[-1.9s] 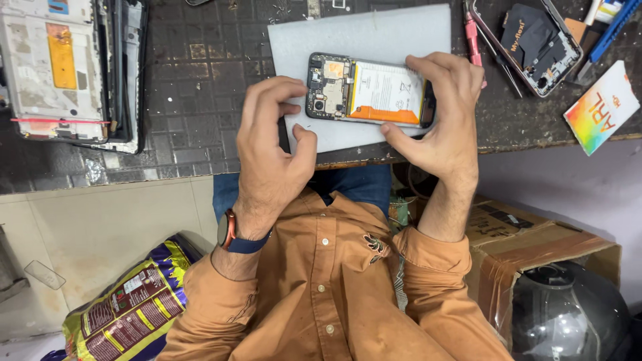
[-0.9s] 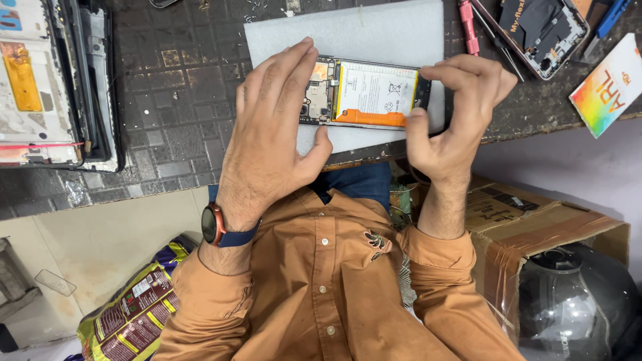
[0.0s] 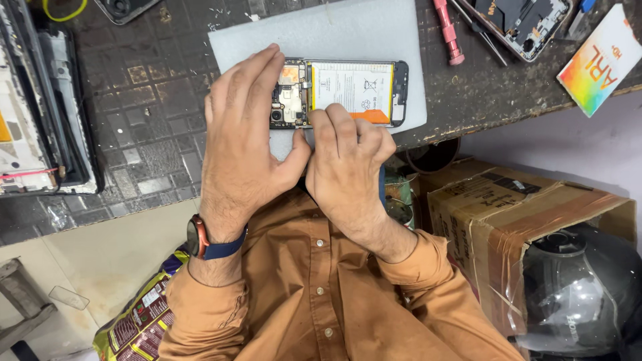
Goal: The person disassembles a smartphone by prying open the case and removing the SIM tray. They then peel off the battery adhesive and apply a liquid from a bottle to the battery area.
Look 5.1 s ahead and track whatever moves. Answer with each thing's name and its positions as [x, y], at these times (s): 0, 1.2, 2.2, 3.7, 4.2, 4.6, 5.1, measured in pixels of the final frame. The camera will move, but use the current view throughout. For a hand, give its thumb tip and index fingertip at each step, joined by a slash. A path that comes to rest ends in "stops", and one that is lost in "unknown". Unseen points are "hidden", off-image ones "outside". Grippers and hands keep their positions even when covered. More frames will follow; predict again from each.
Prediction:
left hand: [297, 135]/[276, 55] [294, 138]/[272, 57] [290, 135]/[268, 53] [306, 134]/[267, 58] stops
right hand: [314, 140]/[315, 111] [330, 135]/[320, 90] [334, 129]/[336, 119] [324, 122]/[324, 108] [322, 131]/[329, 111] [331, 128]/[335, 121] [327, 130]/[335, 124]

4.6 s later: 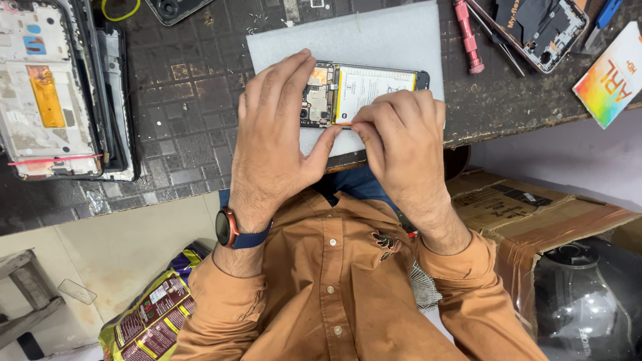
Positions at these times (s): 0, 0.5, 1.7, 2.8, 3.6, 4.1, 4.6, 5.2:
left hand: [338, 131]/[307, 59] [338, 132]/[309, 61] [338, 131]/[310, 61] [334, 142]/[345, 134] [333, 145]/[344, 136] stops
right hand: [357, 126]/[363, 119] [352, 129]/[362, 123] [391, 127]/[394, 128] [378, 132]/[383, 122] [374, 129]/[382, 125] [376, 130]/[384, 120] [376, 130]/[380, 113] [370, 125]/[376, 121]

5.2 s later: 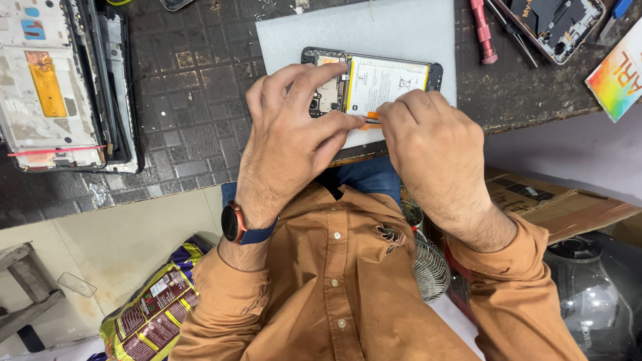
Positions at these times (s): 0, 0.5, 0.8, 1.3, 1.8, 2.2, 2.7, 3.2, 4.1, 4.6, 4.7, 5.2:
right hand: [382, 118]/[389, 113] [385, 118]/[397, 120] [383, 123]/[395, 115] [384, 121]/[391, 110] [379, 122]/[388, 117] [382, 120]/[384, 112] [391, 127]/[404, 101] [393, 122]/[397, 113] [400, 118]/[397, 114] [380, 132]/[388, 107] [376, 129]/[384, 112] [375, 125]/[381, 116]

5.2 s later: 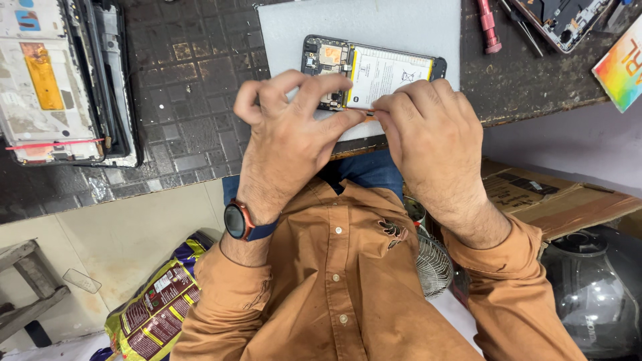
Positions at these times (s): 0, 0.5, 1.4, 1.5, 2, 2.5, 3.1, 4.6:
opened smartphone with exposed battery: [372, 78] [373, 79] [372, 79] [372, 79] [374, 78] [368, 77] [339, 81] [336, 71]
left hand: [346, 121]/[357, 122] [340, 123]/[356, 122] [337, 122]/[356, 118] [336, 124]/[355, 118] [331, 120]/[353, 114] [334, 129]/[349, 127] [376, 121]/[313, 33] [327, 63]/[359, 24]
right hand: [376, 116]/[382, 106] [380, 114]/[389, 94] [381, 113]/[378, 103] [382, 112]/[376, 101] [385, 118]/[375, 99] [384, 112]/[378, 100] [413, 102]/[411, 108] [345, 85]/[361, 103]

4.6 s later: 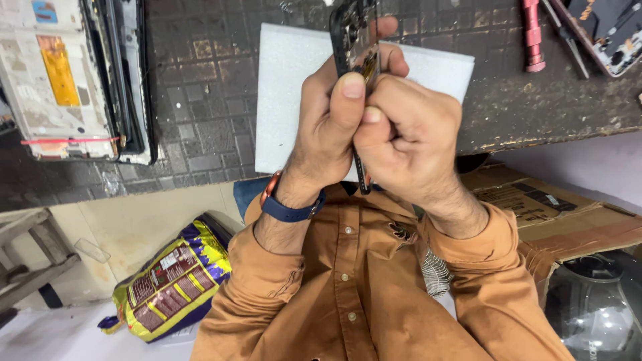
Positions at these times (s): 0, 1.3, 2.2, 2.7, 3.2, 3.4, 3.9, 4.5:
opened smartphone with exposed battery: [359, 88] [370, 88] [364, 92] [362, 91] [371, 91] [382, 92] [379, 92] [379, 97]
left hand: [351, 85]/[388, 38] [377, 91]/[386, 32] [370, 85]/[391, 56] [363, 77]/[380, 38] [392, 116]/[390, 40] [402, 115]/[380, 20] [396, 117]/[359, 18] [390, 120]/[376, 26]
right hand: [367, 103]/[381, 122] [375, 113]/[380, 112] [386, 101]/[396, 130] [350, 175]/[379, 146] [377, 147]/[383, 155] [391, 141]/[380, 143] [395, 139]/[383, 146] [400, 141]/[391, 156]

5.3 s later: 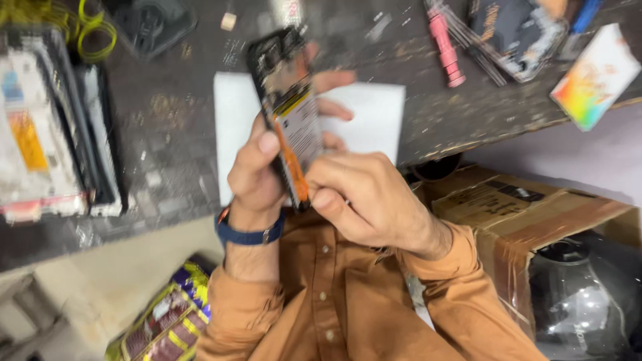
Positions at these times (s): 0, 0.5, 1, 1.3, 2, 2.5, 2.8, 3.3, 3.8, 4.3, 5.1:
opened smartphone with exposed battery: [291, 118] [287, 114] [299, 123] [309, 126] [327, 125] [330, 124] [331, 123] [332, 125] [335, 123] [335, 124] [324, 130]
white plastic bottle: hidden hidden hidden [406, 15] [371, 58] [362, 78] [358, 86] [362, 87] [373, 83] [375, 83] [436, 92]
left hand: [279, 142]/[310, 50] [266, 125]/[321, 43] [245, 107]/[343, 55] [285, 134]/[354, 72] [330, 157]/[352, 81] [342, 150]/[353, 87] [347, 145]/[354, 81] [341, 148]/[337, 76] [352, 136]/[357, 85] [349, 134]/[361, 86] [333, 128]/[348, 77]
right hand: [308, 193]/[321, 192] outside [434, 5]/outside [429, 46]/[454, 15] [416, 66]/[435, 29] [410, 82]/[417, 44] [404, 99]/[402, 62] [407, 99]/[390, 64] [407, 90]/[411, 65] [411, 88]/[415, 75] [402, 82]/[402, 61]

